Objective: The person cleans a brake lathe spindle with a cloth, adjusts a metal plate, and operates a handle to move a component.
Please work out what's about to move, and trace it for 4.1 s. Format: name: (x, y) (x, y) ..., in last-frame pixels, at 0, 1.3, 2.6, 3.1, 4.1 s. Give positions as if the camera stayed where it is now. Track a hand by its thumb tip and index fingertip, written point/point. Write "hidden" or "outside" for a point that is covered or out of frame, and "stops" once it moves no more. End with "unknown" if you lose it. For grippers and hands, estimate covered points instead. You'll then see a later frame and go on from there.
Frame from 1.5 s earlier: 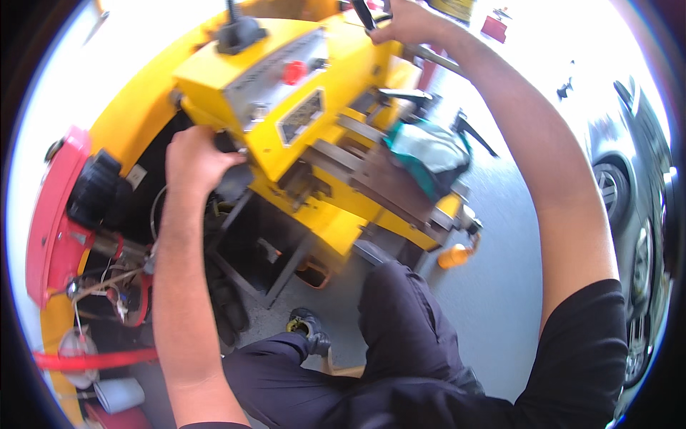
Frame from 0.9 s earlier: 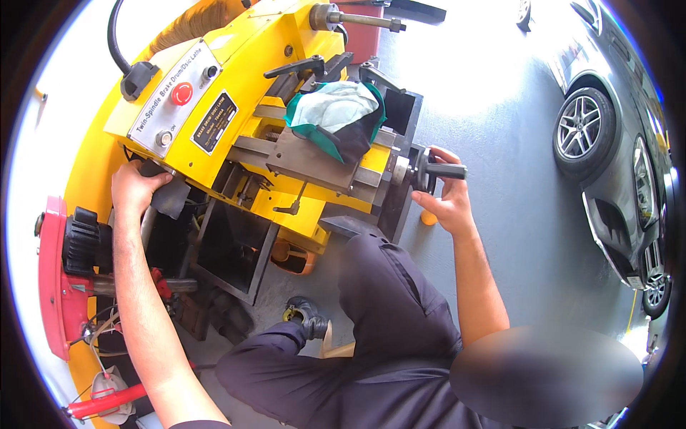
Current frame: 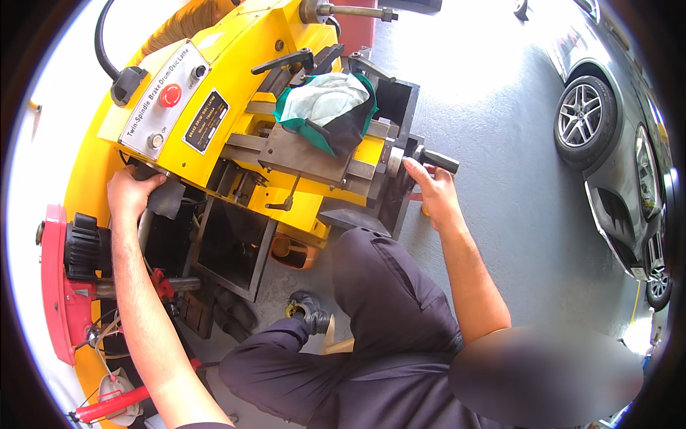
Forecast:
right hand: (407, 161)/(416, 160) (396, 187)/(413, 143) (180, 242)/(170, 200) (180, 246)/(167, 215) (188, 232)/(177, 198)

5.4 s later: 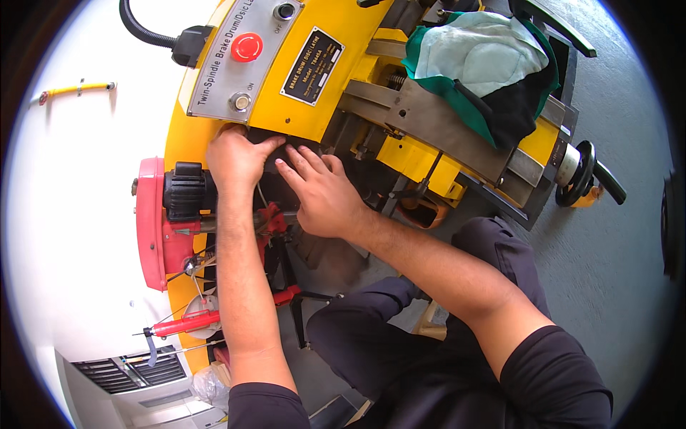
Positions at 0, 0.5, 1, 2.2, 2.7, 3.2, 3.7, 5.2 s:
dark gray sandpaper sheet: (273, 159) (259, 164) (272, 167) (251, 163) (247, 162) (252, 157) (265, 159) (241, 174)
left hand: (275, 137)/(248, 128) (259, 150)/(240, 137) (264, 151)/(243, 135) (254, 142)/(242, 133) (250, 148)/(237, 134) (252, 144)/(236, 130) (264, 142)/(242, 131) (242, 165)/(226, 140)
right hand: (305, 200)/(281, 163) (306, 204)/(284, 168) (308, 199)/(288, 164) (311, 196)/(291, 168) (309, 203)/(292, 181) (311, 202)/(294, 184) (311, 205)/(295, 189) (316, 201)/(302, 187)

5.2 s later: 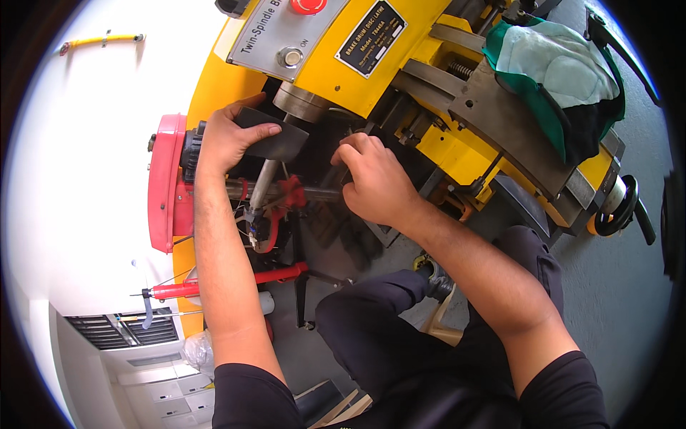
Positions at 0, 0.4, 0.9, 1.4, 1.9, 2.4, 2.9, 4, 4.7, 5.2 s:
dark gray sandpaper sheet: (274, 138) (304, 130) (313, 123) (317, 125) (319, 123) (316, 123) (322, 123) (332, 139) (344, 145) (345, 148)
left hand: (278, 129)/(263, 101) (302, 109)/(283, 90) (315, 104)/(290, 86) (318, 108)/(292, 89) (320, 105)/(289, 83) (317, 111)/(291, 93) (317, 102)/(261, 80) (321, 109)/(255, 84) (360, 178)/(348, 161) (327, 141)/(337, 136)
right hand: (354, 180)/(341, 162) (352, 184)/(340, 170) (348, 186)/(337, 172) (354, 187)/(337, 172) (348, 184)/(335, 170) (345, 188)/(338, 175) (352, 191)/(336, 175) (359, 189)/(347, 171) (363, 160)/(345, 137) (369, 163)/(372, 138)

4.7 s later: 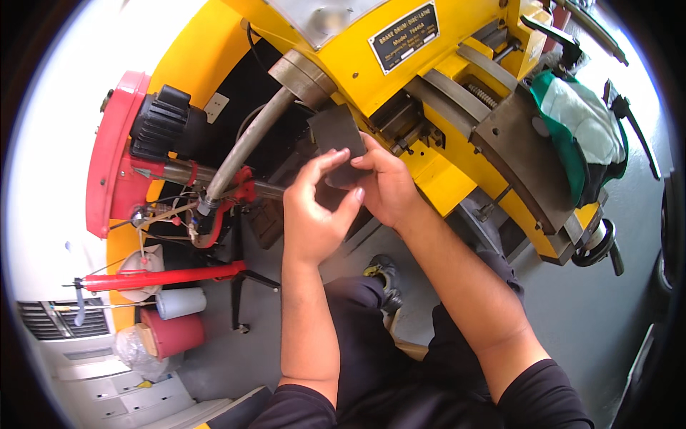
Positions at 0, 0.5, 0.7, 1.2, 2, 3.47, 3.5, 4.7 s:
dark gray sandpaper sheet: (338, 139) (330, 144) (328, 128) (323, 112) (330, 112) (300, 96) (295, 94) (287, 70)
left hand: (350, 181)/(339, 158) (312, 132)/(324, 129) (303, 119)/(311, 112) (301, 119)/(299, 110) (308, 118)/(316, 105) (322, 96)/(296, 84) (317, 94)/(288, 84) (304, 59)/(288, 54)
right hand: (355, 161)/(337, 132) (357, 165)/(361, 139) (370, 187)/(369, 162) (403, 220)/(391, 194) (397, 226)/(383, 203) (385, 233)/(372, 212) (386, 233)/(373, 211) (388, 228)/(375, 201)

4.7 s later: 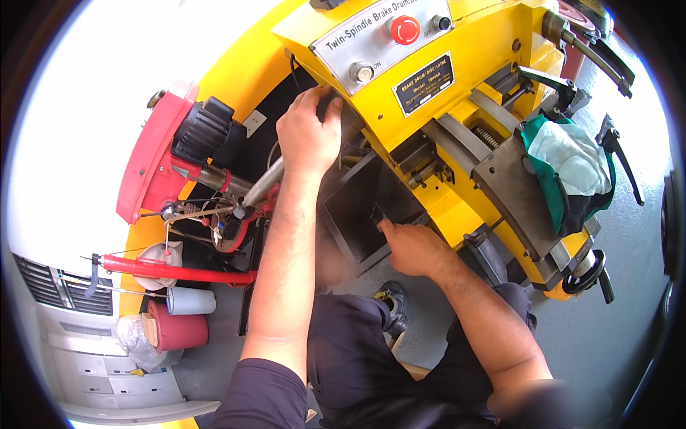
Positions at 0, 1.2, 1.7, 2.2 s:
left hand: (340, 98)/(327, 90) (314, 80)/(314, 88) (321, 91)/(317, 93) (321, 92)/(318, 90)
right hand: (399, 252)/(389, 227) (395, 255)/(391, 240) stops

